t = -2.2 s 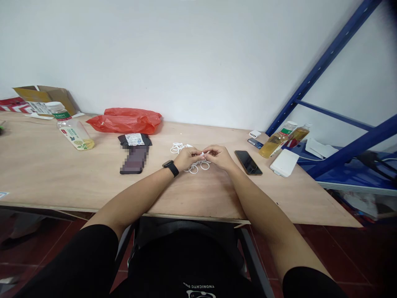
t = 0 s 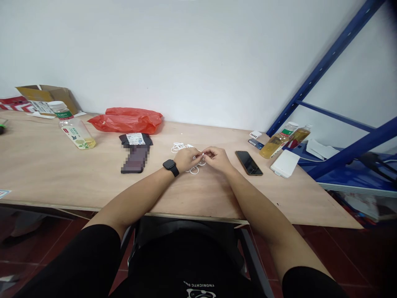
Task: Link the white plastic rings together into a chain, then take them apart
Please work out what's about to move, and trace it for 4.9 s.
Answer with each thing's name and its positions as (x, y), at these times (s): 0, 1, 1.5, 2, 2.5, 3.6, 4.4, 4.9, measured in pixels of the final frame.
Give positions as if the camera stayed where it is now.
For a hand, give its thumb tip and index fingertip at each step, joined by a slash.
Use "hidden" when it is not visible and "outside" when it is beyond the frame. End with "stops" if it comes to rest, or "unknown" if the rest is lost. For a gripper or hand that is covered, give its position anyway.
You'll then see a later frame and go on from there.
bunch of white plastic rings: (198, 164) (194, 160) (193, 159) (195, 155) (195, 154) stops
left hand: (202, 157)/(202, 158) (189, 145)/(188, 147) (187, 147)/(186, 143) (196, 152)/(192, 144) (200, 164)/(193, 142) (199, 152)/(199, 155) stops
right hand: (205, 156)/(202, 155) (201, 155)/(203, 142) (192, 170)/(194, 149) (193, 165)/(196, 147) (196, 154)/(194, 144) (200, 155)/(197, 152) stops

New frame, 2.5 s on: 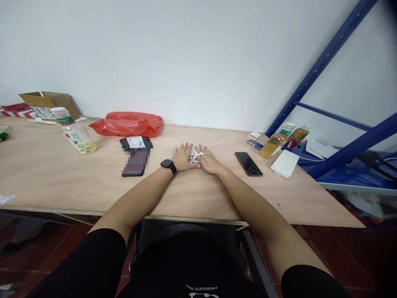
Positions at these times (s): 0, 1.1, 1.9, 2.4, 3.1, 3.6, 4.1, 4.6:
left hand: (200, 166)/(193, 144) (199, 154)/(199, 157) (198, 153)/(201, 154) (199, 155)/(200, 155) (197, 156)/(198, 151) (200, 161)/(199, 155) (201, 154)/(201, 151) (200, 151)/(201, 152)
right hand: (196, 156)/(194, 146) (200, 157)/(198, 154) (201, 154)/(199, 152) (201, 155)/(200, 154) (209, 150)/(208, 149) (218, 153)/(215, 153) (210, 151)/(207, 150) (203, 151)/(201, 150)

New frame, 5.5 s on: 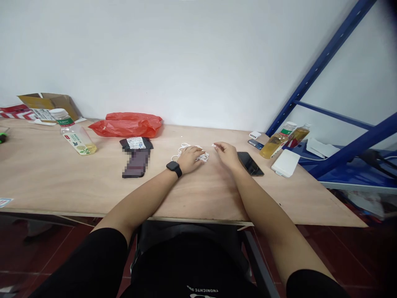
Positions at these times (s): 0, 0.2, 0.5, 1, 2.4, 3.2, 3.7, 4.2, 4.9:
bunch of white plastic rings: (196, 154) (196, 154) (196, 154) (193, 153) (190, 151) (188, 152) stops
left hand: (204, 161)/(206, 153) (202, 164)/(204, 156) (199, 162)/(200, 155) (195, 158)/(195, 153) (202, 153)/(202, 154) (198, 161)/(199, 160) (200, 155)/(201, 155) (204, 160)/(202, 158) (194, 158)/(194, 154)
right hand: (216, 147)/(213, 144) (219, 153)/(216, 148) (223, 156)/(221, 157) (208, 157)/(206, 157) (203, 153)/(203, 154) (220, 152)/(220, 153) (203, 157)/(203, 155) (205, 154)/(202, 154) (221, 152)/(217, 150)

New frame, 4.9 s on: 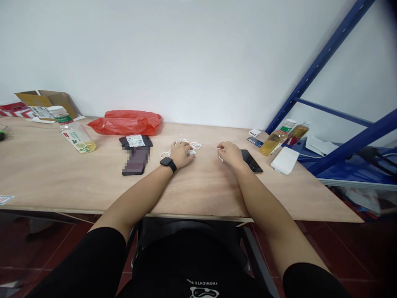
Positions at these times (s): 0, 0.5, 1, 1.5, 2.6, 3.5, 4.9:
left hand: (194, 156)/(193, 151) (193, 152)/(194, 151) (197, 157)/(200, 156) (199, 157)/(201, 150) (194, 157)/(194, 157) (197, 154)/(197, 148) (199, 152)/(200, 152)
right hand: (221, 150)/(217, 148) (211, 151)/(210, 149) (204, 153)/(202, 152) (204, 152)/(201, 152) (227, 149)/(223, 147) (200, 158)/(201, 158) (200, 155)/(200, 154)

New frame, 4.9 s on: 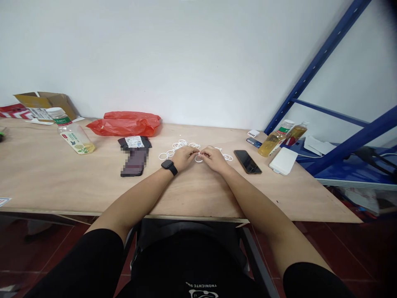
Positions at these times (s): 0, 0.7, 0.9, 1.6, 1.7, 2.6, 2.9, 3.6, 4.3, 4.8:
left hand: (198, 153)/(199, 153) (190, 160)/(191, 153) (189, 161)/(191, 154) (190, 158)/(192, 157) (191, 157)/(193, 157) (200, 155)/(201, 155) (202, 155)/(203, 153) (190, 156)/(194, 155) (201, 159)/(202, 153) (201, 158)/(201, 149)
right hand: (199, 155)/(198, 155) (213, 155)/(208, 156) (210, 157)/(204, 158) (205, 158)/(201, 157) (205, 157)/(201, 157) (197, 158)/(197, 151) (202, 154)/(198, 152) (209, 155)/(204, 154) (200, 156)/(199, 158) (202, 154)/(199, 155)

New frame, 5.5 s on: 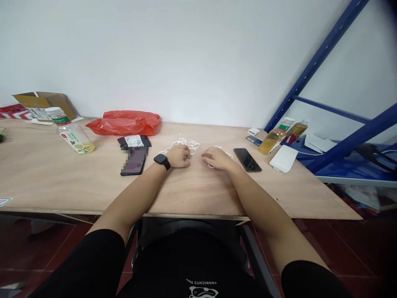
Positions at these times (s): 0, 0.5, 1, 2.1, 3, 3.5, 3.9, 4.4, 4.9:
left hand: (188, 162)/(189, 160) (198, 154)/(199, 152) (200, 155)/(201, 147) (200, 154)/(200, 149) (186, 151)/(188, 152) (183, 159)/(186, 157) (187, 156)/(192, 153) (196, 155)/(199, 146) (186, 144)/(186, 145)
right hand: (204, 158)/(202, 156) (199, 155)/(196, 152) (201, 154)/(197, 153) (201, 154)/(197, 154) (210, 151)/(208, 152) (212, 155)/(206, 156) (199, 162)/(198, 161) (198, 156)/(194, 153) (202, 152)/(199, 152)

